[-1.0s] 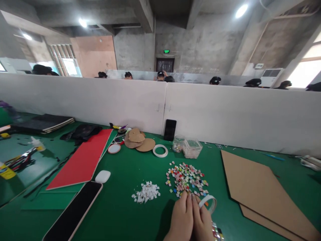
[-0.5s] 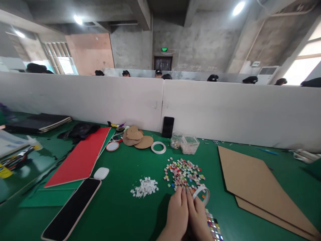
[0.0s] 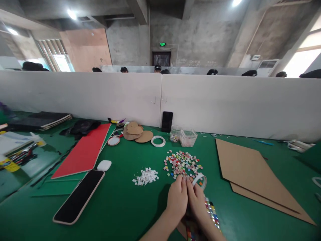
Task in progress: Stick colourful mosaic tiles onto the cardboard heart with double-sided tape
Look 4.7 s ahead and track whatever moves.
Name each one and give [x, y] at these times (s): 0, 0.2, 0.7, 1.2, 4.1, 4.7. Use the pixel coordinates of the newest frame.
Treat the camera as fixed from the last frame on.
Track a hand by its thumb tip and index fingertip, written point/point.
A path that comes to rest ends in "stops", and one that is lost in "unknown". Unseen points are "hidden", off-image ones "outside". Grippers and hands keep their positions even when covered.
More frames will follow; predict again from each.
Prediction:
white double-sided tape roll: [200, 181] [198, 180] [201, 171] [195, 169] [185, 144] [187, 159]
left hand: [184, 178]/[188, 186] [183, 177]/[187, 181] [185, 168]/[189, 173] [184, 170]/[187, 177] [180, 152]/[182, 156] [182, 180]/[184, 189]
right hand: [185, 179]/[182, 177] [184, 176]/[180, 178] [186, 168]/[184, 172] [185, 170]/[186, 177] [178, 149]/[179, 158] unknown

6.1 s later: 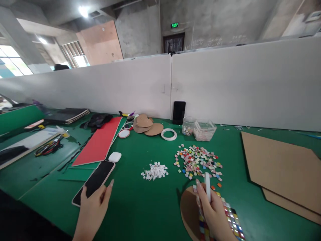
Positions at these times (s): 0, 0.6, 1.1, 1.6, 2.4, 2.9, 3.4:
left hand: [113, 189]/[107, 201] [116, 184]/[107, 198] [117, 183]/[107, 195] [117, 185]/[111, 198] [206, 192]/[198, 200] [197, 191]/[198, 200] [197, 192]/[200, 202]

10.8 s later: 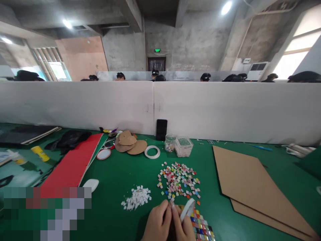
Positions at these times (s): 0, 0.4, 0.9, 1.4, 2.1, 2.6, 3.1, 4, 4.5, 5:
white double-sided tape roll: hidden [188, 211] [188, 210] [188, 211] [190, 212] [189, 211] [190, 211] [193, 212] [195, 212] [195, 216]
left hand: [170, 205]/[172, 217] [171, 207]/[172, 220] [171, 208]/[172, 220] [170, 209]/[173, 216] [172, 213]/[175, 214] [172, 209]/[173, 222] [173, 209]/[171, 223] [175, 214]/[175, 227] [175, 211]/[178, 226] [177, 210]/[183, 221]

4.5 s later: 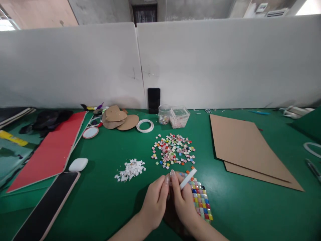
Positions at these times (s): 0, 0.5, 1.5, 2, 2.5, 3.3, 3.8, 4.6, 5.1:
left hand: [168, 179]/[171, 192] [170, 179]/[176, 187] [170, 183]/[177, 188] [169, 182]/[175, 189] [170, 181]/[174, 192] [167, 177]/[168, 192] [168, 176]/[172, 190] [168, 177]/[172, 190] [167, 178]/[167, 190]
right hand: [172, 176]/[167, 186] [170, 178]/[165, 184] [173, 178]/[169, 175] [169, 179]/[166, 189] [170, 177]/[169, 188] [167, 179]/[166, 190] [168, 178]/[166, 188] stops

